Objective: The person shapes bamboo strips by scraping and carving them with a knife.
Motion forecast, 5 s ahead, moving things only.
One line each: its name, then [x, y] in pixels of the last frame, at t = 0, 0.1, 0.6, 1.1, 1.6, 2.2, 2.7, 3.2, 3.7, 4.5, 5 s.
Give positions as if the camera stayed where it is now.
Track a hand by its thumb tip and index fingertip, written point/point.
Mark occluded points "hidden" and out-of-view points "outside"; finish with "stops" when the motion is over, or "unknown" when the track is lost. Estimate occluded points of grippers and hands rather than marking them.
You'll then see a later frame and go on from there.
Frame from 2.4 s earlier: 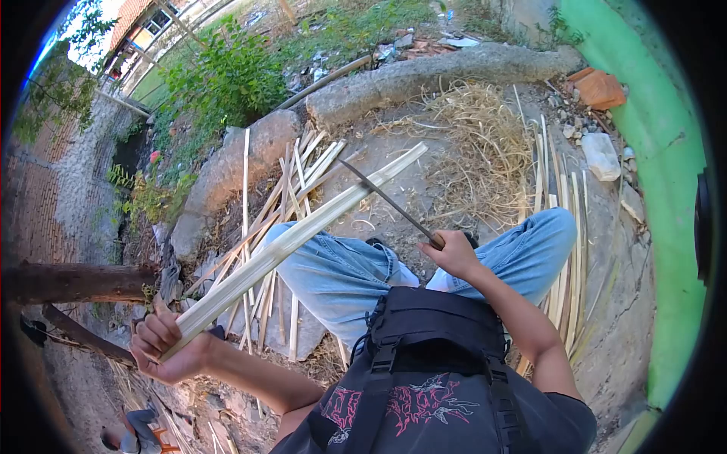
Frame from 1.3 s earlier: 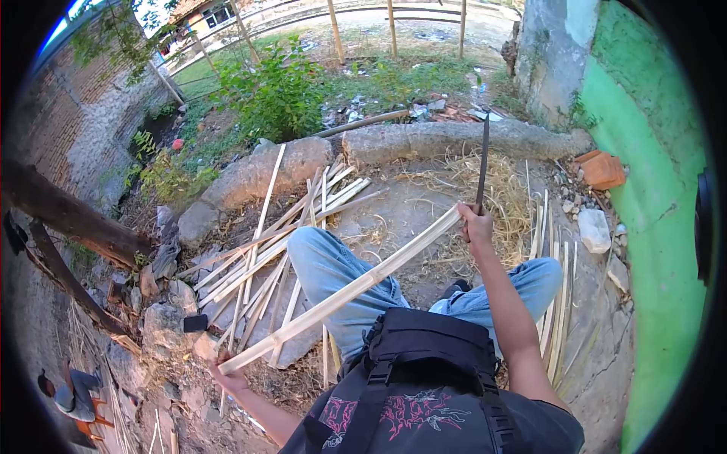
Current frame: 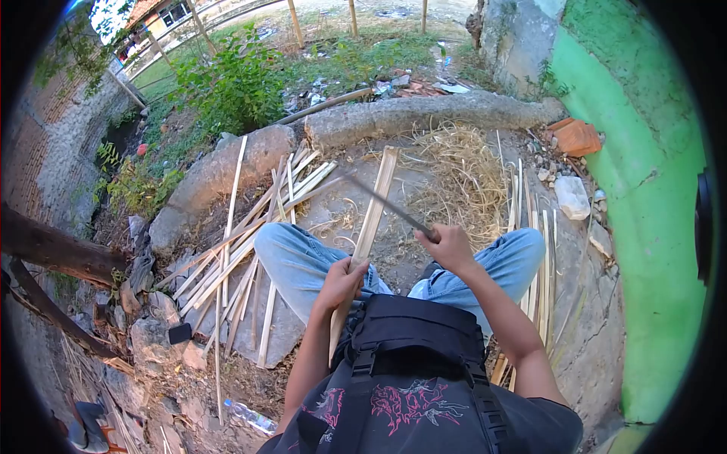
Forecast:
long-bladed knife: [392, 208] [379, 222] [373, 252] [397, 202] [363, 245] [401, 195] [394, 213] [374, 236] [399, 201] [375, 249] [368, 248]
wide pale bamboo strip: [362, 250] [363, 251] [379, 253] [375, 262] [372, 266] [380, 262] [380, 259] [380, 262] [378, 259] stops
left hand: [368, 263]/[364, 273] [371, 261]/[368, 271] [375, 257]/[380, 274] [373, 261]/[379, 277] [368, 259]/[378, 273] [375, 258]/[382, 275] [379, 253]/[382, 270] [377, 257]/[382, 271] [382, 260]/[385, 264] [366, 252]/[374, 272] [368, 253]/[372, 274]
right hand: [418, 238]/[435, 242] [413, 247]/[429, 250] [411, 270]/[421, 272] [431, 228]/[437, 226] [402, 264]/[410, 264] [428, 227]/[436, 230] [430, 234]/[434, 235] [411, 257]/[417, 258] [424, 235]/[430, 237] [413, 264]/[419, 262] [410, 268]/[415, 268]

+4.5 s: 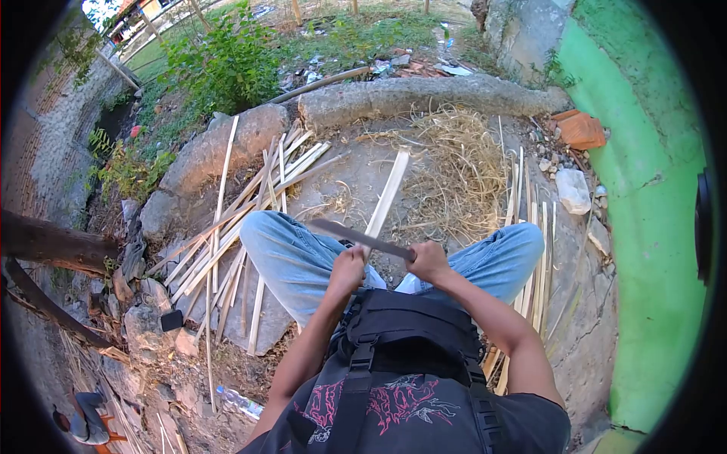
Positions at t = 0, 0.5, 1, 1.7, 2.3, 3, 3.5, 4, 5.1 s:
long-bladed knife: [366, 239] [358, 238] [400, 182] [384, 201] [405, 189] [413, 184] [492, 178] [380, 192] [372, 213]
wide pale bamboo strip: [366, 245] [362, 249] [370, 249] [367, 247] [364, 250] [367, 247] [337, 270] [348, 247] [359, 244]
left hand: [356, 244]/[364, 265] [357, 244]/[362, 267] [366, 249]/[365, 270] [361, 245]/[363, 265] [369, 250]/[365, 263] [378, 249]/[375, 257] [346, 273]/[346, 279] [360, 245]/[362, 253] [366, 246]/[363, 255]
right hand: [405, 256]/[412, 255] [402, 262]/[407, 261] [426, 224]/[432, 225] [416, 237]/[422, 236] [427, 227]/[434, 229] [442, 214]/[448, 215] [482, 197]/[480, 204] [410, 229]/[417, 231] [409, 246]/[414, 247]

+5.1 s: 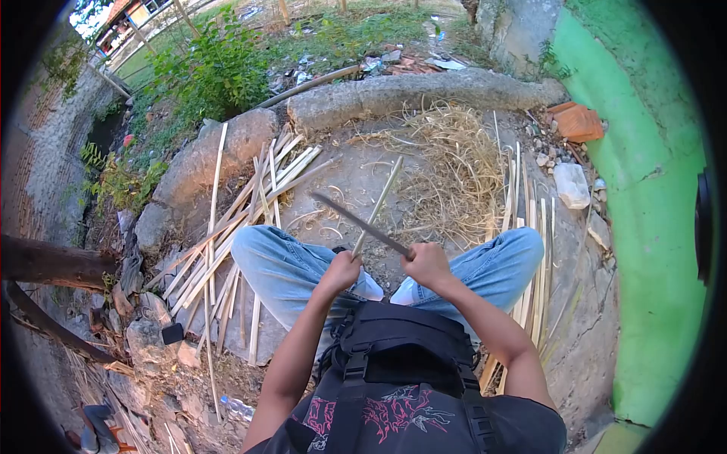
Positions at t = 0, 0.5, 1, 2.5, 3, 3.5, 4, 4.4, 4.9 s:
long-bladed knife: [363, 225] [472, 197] [360, 239] [507, 188] [543, 193] [560, 235] [504, 204] [385, 177] [393, 157]
wide pale bamboo strip: [352, 257] [363, 279] [356, 260] [289, 282] [243, 338] [243, 343] [274, 360] [287, 371] [290, 376]
left hand: [360, 259]/[357, 267] [368, 281]/[362, 289] [360, 264]/[354, 267] [292, 289]/[289, 289] [243, 343]/[249, 347] [253, 348]/[242, 345] [288, 368]/[267, 357] [306, 375]/[287, 363] [309, 380]/[288, 371]
right hand: [403, 258]/[408, 258] [466, 210]/[468, 216] [401, 267]/[409, 269] [499, 205]/[500, 210] [522, 200]/[525, 216] [527, 249]/[527, 270] [435, 280]/[453, 288] [381, 273]/[401, 265] [378, 261]/[404, 265]

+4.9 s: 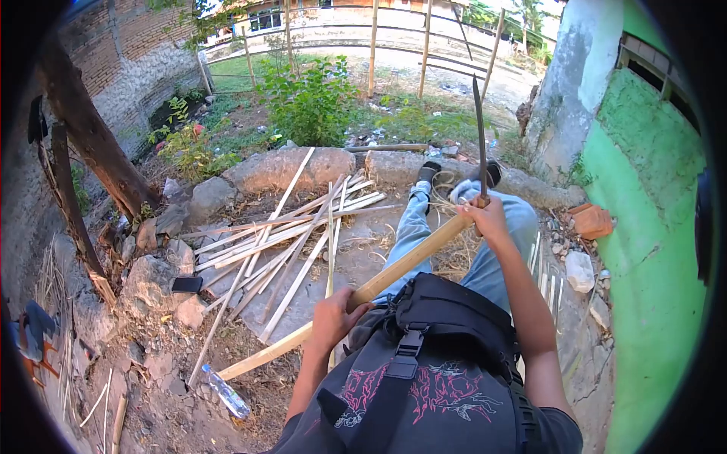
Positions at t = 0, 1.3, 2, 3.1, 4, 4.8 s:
long-bladed knife: [482, 145] [481, 255] [505, 270] [511, 285] [488, 257] [494, 269]
wide pale bamboo strip: [356, 299] [402, 276] [404, 277] [397, 271] [419, 277] [419, 276]
left hand: [371, 308]/[352, 298] [421, 277]/[421, 273] [419, 279]/[415, 279] [442, 268]/[424, 270] [446, 270]/[429, 276] [444, 269]/[429, 275]
right hand: [459, 208]/[474, 212] [492, 285]/[497, 293] [507, 300]/[508, 307] [503, 297]/[503, 305] [492, 289]/[493, 296] [498, 295]/[500, 302]

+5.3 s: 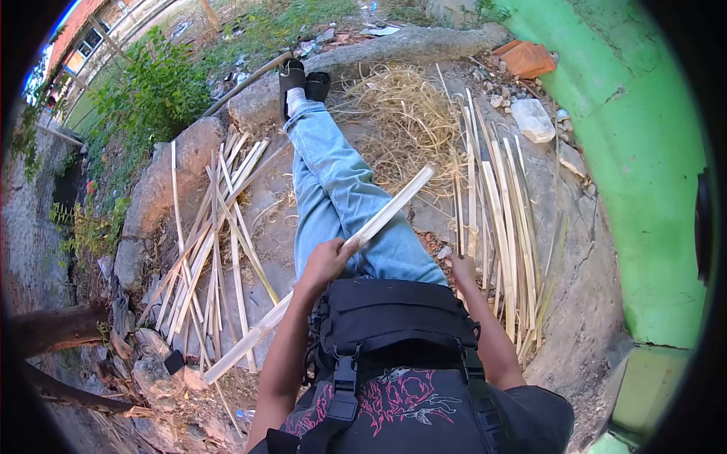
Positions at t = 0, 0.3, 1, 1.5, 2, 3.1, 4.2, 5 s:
long-bladed knife: [458, 218] [463, 177] [247, 248] [328, 210] [373, 213] [397, 166] [489, 171] [452, 180]
wide pale bamboo strip: [327, 266] [309, 251] [253, 282] [313, 269] [337, 253] [341, 248] [300, 244] [361, 231]
left hand: [355, 242]/[345, 253] [325, 240]/[320, 251] [251, 284]/[265, 273] [317, 247]/[328, 258] [354, 231]/[351, 251] [354, 233]/[351, 255] [309, 237]/[318, 252] [369, 218]/[371, 244]
right hand: [448, 254]/[451, 263] [453, 226]/[459, 242] [308, 251]/[320, 243] [376, 228]/[387, 223] [402, 240]/[424, 246] [414, 189]/[430, 209] [489, 233]/[482, 255] [478, 245]/[488, 251]

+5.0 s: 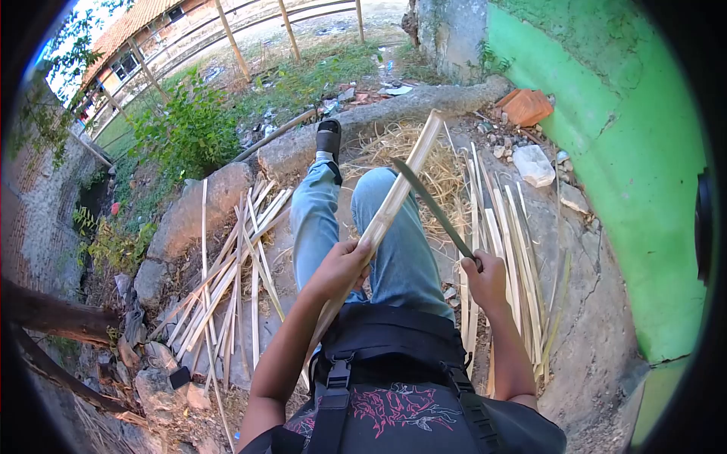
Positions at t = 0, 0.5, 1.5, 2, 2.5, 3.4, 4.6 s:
long-bladed knife: [436, 211] [367, 234] [361, 203] [378, 170] [374, 201] [363, 199] [455, 141]
wide pale bamboo strip: [363, 250] [362, 250] [365, 233] stops
left hand: [369, 240]/[371, 262] [361, 239]/[363, 268] [359, 231]/[362, 257] [358, 232]/[361, 258] [360, 234]/[361, 261] [360, 238]/[360, 262] [357, 231]/[357, 258]
right hand: [458, 260]/[473, 271] [403, 263]/[429, 260] [393, 220]/[421, 227] [410, 173]/[434, 191] [412, 229]/[424, 230] [414, 216]/[418, 217] [448, 180]/[452, 191]

